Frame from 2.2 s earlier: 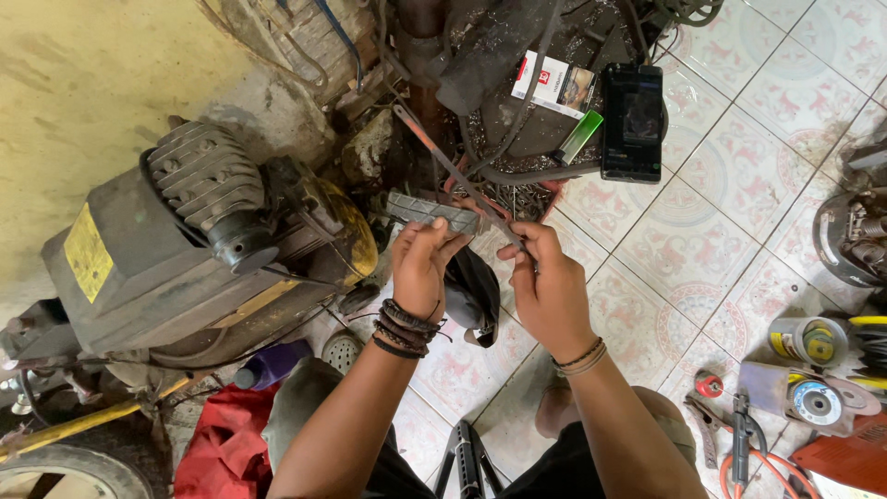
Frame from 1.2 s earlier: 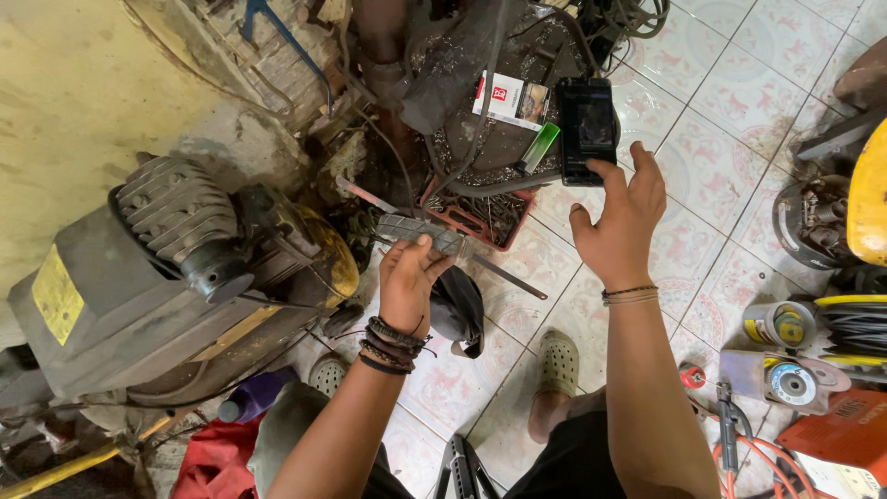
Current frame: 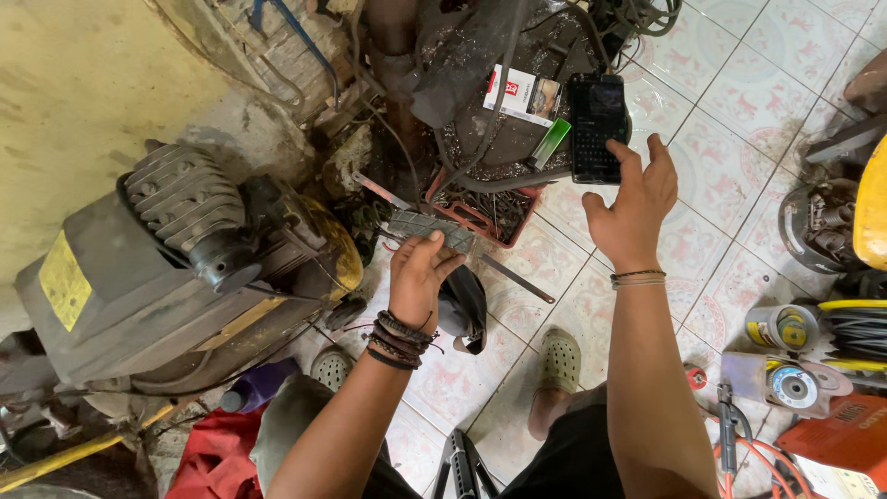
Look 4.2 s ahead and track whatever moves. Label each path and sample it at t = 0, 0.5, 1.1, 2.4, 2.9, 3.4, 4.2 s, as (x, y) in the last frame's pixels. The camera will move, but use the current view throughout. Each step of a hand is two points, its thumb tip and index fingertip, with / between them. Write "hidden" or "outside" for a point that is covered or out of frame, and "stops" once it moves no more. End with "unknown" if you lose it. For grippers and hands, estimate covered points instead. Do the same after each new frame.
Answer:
grey curved brake shoe: (431, 230) (429, 229) (428, 230) (413, 221) (397, 214) (406, 219) (405, 222)
hacksaw blade with orange end: (453, 237) (451, 237) (450, 238) (447, 180) (417, 200) stops
left hand: (439, 234)/(434, 253) (439, 234)/(433, 249) (436, 235)/(432, 249) (419, 224)/(413, 244) (404, 217)/(404, 239) (415, 224)/(419, 242) (422, 229)/(426, 248)
right hand: (591, 198)/(611, 147) (598, 198)/(619, 151) (597, 180)/(630, 131) (500, 255)/(487, 247) (474, 264)/(462, 259) (475, 262)/(466, 259) (477, 264)/(466, 265)

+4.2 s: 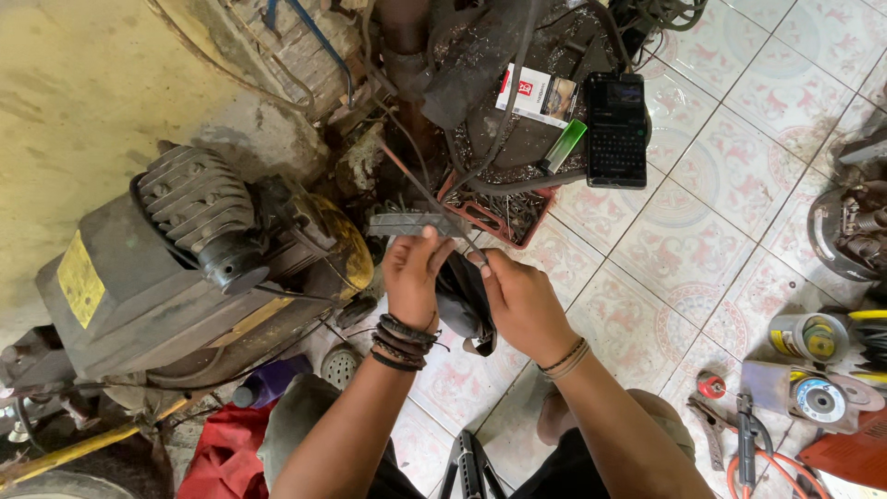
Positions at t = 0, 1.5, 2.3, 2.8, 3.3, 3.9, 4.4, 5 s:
grey curved brake shoe: (414, 225) (410, 220) (394, 216) (400, 220) (398, 218) (437, 232) (450, 236) (449, 236)
hacksaw blade with orange end: (428, 198) (426, 207) (419, 207) (424, 206) (425, 204) (456, 235) stops
left hand: (432, 232)/(435, 251) (422, 226)/(422, 247) (402, 221)/(409, 243) (414, 223)/(417, 245) (403, 222)/(405, 238) (445, 242)/(434, 259) (458, 248)/(452, 256) (457, 246)/(455, 257)
right hand: (486, 269)/(475, 270) (489, 270)/(480, 273) (483, 271)/(476, 274) (481, 270)/(473, 273) (493, 269)/(490, 280) (560, 228)/(558, 204) (595, 216)/(611, 158) (600, 211)/(624, 146)

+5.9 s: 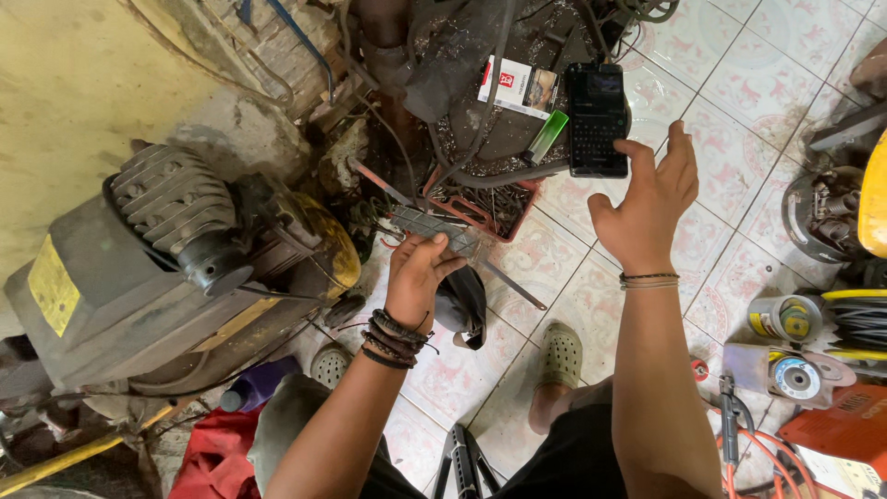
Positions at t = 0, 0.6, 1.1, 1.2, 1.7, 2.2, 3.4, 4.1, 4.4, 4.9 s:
right hand: (604, 202)/(621, 148) (602, 201)/(618, 152) (604, 203)/(621, 154) (600, 204)/(615, 155) (588, 204)/(603, 141) (595, 204)/(602, 160) (595, 206)/(603, 156) (607, 201)/(628, 144) (593, 194)/(627, 139) (591, 192)/(620, 147)

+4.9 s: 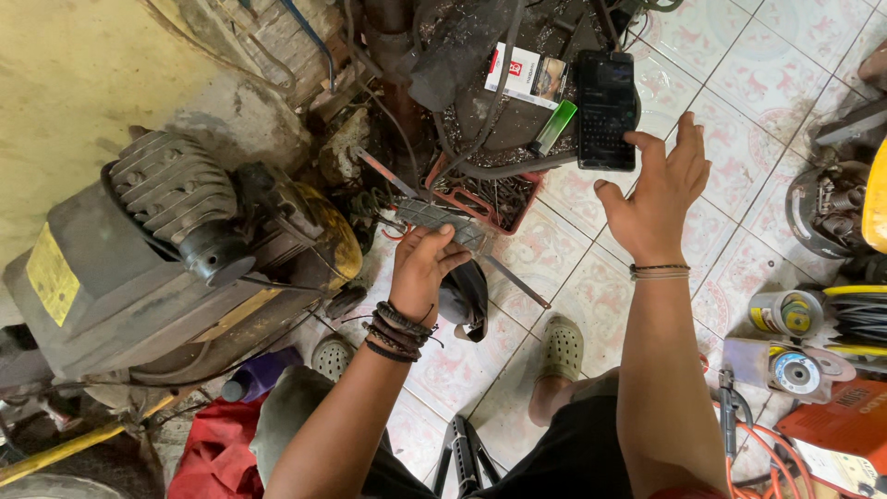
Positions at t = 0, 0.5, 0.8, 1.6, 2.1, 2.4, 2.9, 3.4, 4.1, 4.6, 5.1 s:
grey curved brake shoe: (441, 223) (441, 224) (441, 223) (443, 224) (439, 227) (439, 227) (436, 224) (391, 208) (383, 204) (399, 215) (388, 212)
hacksaw blade with orange end: (452, 227) (452, 228) (452, 228) (454, 229) (451, 231) (452, 233) (448, 228) (438, 152) (400, 189) stops
left hand: (451, 229)/(441, 244) (452, 229)/(441, 243) (451, 230)/(442, 244) (452, 230)/(443, 243) (450, 234)/(441, 248) (450, 234)/(441, 246) (446, 230)/(436, 245) (400, 213)/(394, 233) (392, 205)/(401, 223) (417, 217)/(414, 242) (402, 211)/(403, 234)
right hand: (600, 186)/(631, 139) (568, 195)/(590, 137) (594, 187)/(625, 131) (593, 191)/(613, 140) (605, 159)/(645, 111) (605, 152)/(636, 109) (597, 160)/(634, 116) (496, 240)/(483, 239) (468, 254)/(454, 250) stops

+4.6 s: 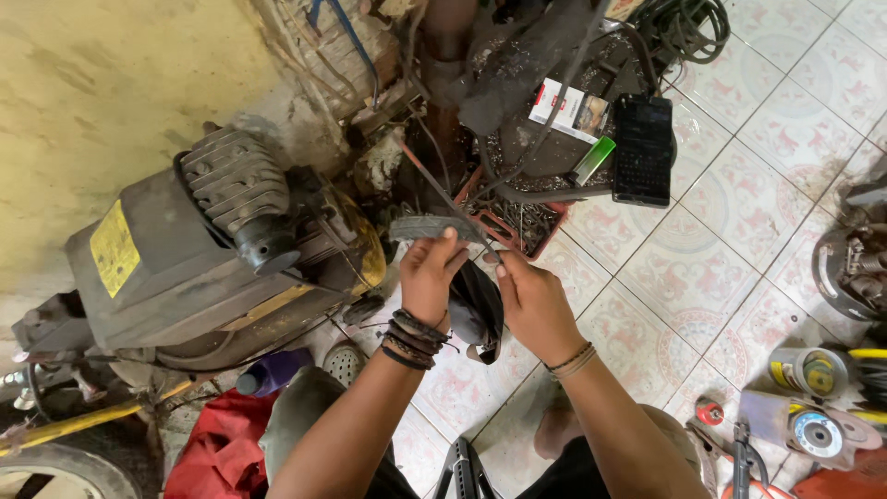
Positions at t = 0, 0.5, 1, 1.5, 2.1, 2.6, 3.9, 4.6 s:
hacksaw blade with orange end: (446, 198) (446, 204) (438, 190) (435, 196) (433, 192) (436, 192) (432, 197) (465, 181)
right hand: (503, 268)/(491, 262) (499, 270)/(489, 266) (500, 266)/(491, 265) (500, 269)/(490, 272) (503, 266)/(492, 267) (500, 269)/(493, 263) (501, 270)/(493, 271) (518, 259)/(508, 273)

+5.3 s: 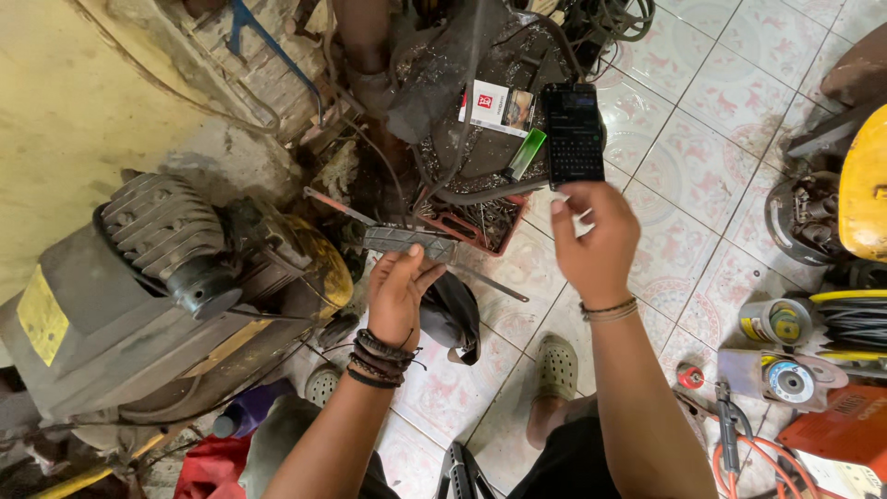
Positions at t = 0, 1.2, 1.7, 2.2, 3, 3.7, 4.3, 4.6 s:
hacksaw blade with orange end: (416, 245) (427, 254) stops
right hand: (557, 203)/(560, 191) (577, 194)/(606, 149) (571, 202)/(595, 159) (561, 202)/(589, 152) (567, 202)/(594, 157) (558, 208)/(580, 167) (542, 215)/(563, 162) (543, 214)/(563, 158)

